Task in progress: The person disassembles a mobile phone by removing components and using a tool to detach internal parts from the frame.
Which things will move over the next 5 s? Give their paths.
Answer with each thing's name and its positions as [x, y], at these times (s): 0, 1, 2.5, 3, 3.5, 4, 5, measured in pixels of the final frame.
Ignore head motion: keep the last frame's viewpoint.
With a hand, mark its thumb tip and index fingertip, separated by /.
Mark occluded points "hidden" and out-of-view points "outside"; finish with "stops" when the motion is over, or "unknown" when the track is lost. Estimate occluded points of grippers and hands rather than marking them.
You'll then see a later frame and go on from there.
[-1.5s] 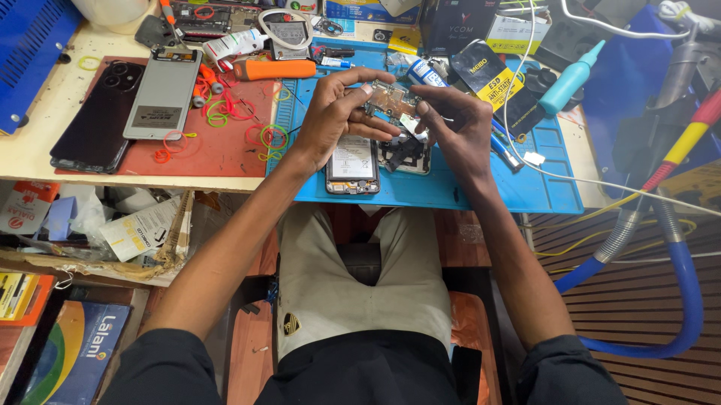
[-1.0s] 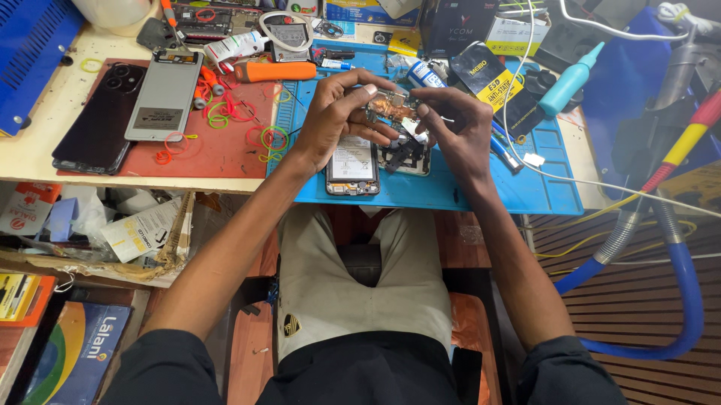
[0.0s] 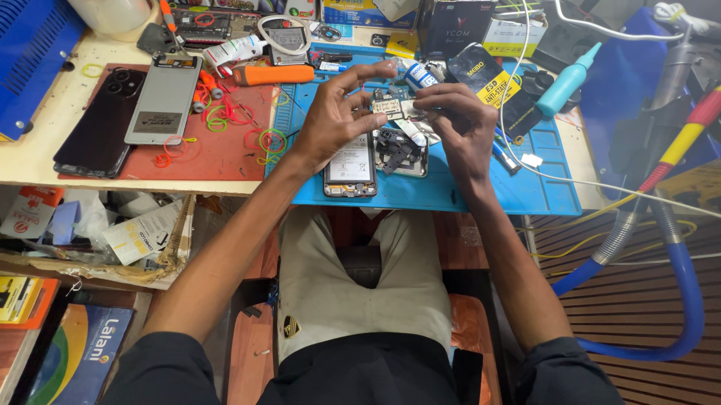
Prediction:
right hand: [431, 115]/[419, 102] [417, 111]/[419, 96] stops

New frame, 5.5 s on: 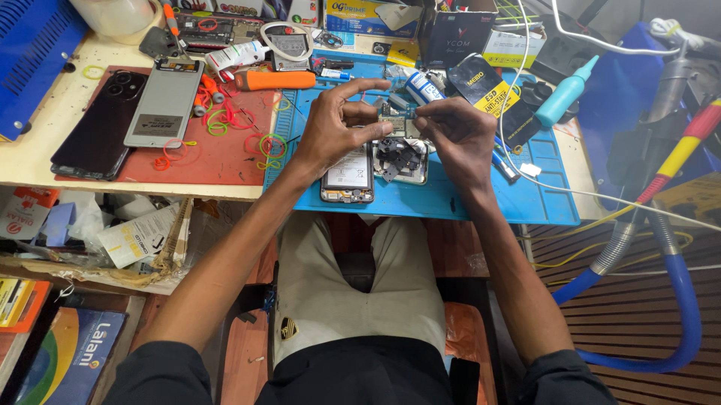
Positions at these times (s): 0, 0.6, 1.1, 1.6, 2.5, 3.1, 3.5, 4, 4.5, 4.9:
small phone circuit board: [398, 119] [407, 122] [396, 150] [393, 151] [385, 152] stops
opened phone frame with white battery: [347, 161] [347, 161] [347, 161] [347, 161] [349, 152] [348, 140] [356, 153] [354, 159] [348, 163] [348, 164]
flat metal pry tool with green-lettered label: hidden [389, 119] [389, 119] [389, 119] [389, 119] [389, 119] [399, 129] [405, 101] [439, 98] [425, 115]
left hand: [389, 133]/[390, 87] [356, 91]/[351, 71] [371, 103]/[354, 73] [355, 88]/[344, 47] [340, 113]/[333, 101] [362, 91]/[359, 79] [373, 98]/[389, 90] [376, 116]/[393, 102] [380, 125]/[386, 110] [374, 130]/[382, 111]
right hand: [417, 122]/[420, 111] [428, 113]/[426, 99] [413, 129]/[406, 121] [411, 130]/[404, 121] [373, 214]/[392, 179] [408, 156]/[418, 139] [410, 120]/[411, 113] [420, 105]/[420, 96] [422, 102]/[417, 89] [398, 116]/[401, 103]

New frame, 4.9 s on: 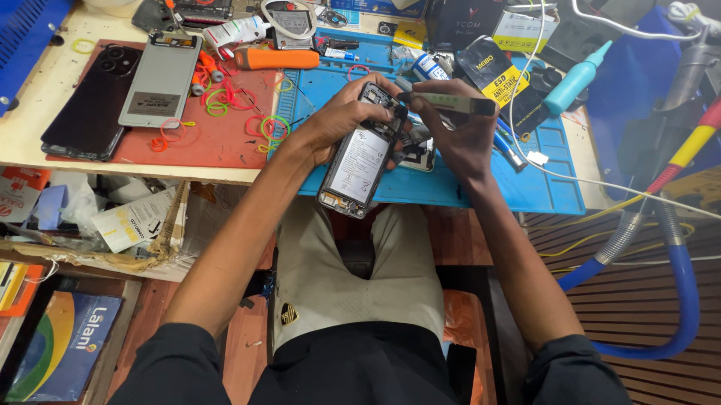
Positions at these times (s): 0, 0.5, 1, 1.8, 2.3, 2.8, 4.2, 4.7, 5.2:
flat metal pry tool with green-lettered label: [448, 102] [443, 109] [438, 117] [449, 107] [452, 103] [452, 102] [458, 89] [448, 113] [445, 122]
left hand: [388, 116]/[396, 96] [388, 118]/[396, 97] [400, 114]/[398, 101] [405, 115]/[399, 105] [405, 115]/[399, 107] [405, 119]/[401, 110] [407, 124]/[402, 110] [407, 119]/[400, 106] [410, 117]/[403, 107]

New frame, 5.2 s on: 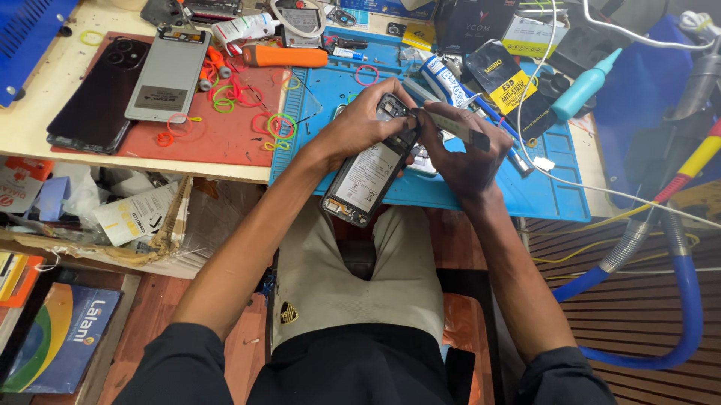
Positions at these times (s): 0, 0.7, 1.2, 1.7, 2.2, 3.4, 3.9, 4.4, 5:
flat metal pry tool with green-lettered label: [453, 126] [454, 122] [469, 102] [469, 107] [471, 103] [460, 120] [462, 115] [467, 107] [472, 104]
left hand: [417, 121]/[410, 110] [419, 126]/[413, 115] [415, 133]/[410, 118] [415, 135]/[409, 118] [419, 136]/[410, 118] [414, 129]/[407, 113] [415, 132]/[408, 116] [417, 137]/[410, 117] [419, 137]/[410, 112]

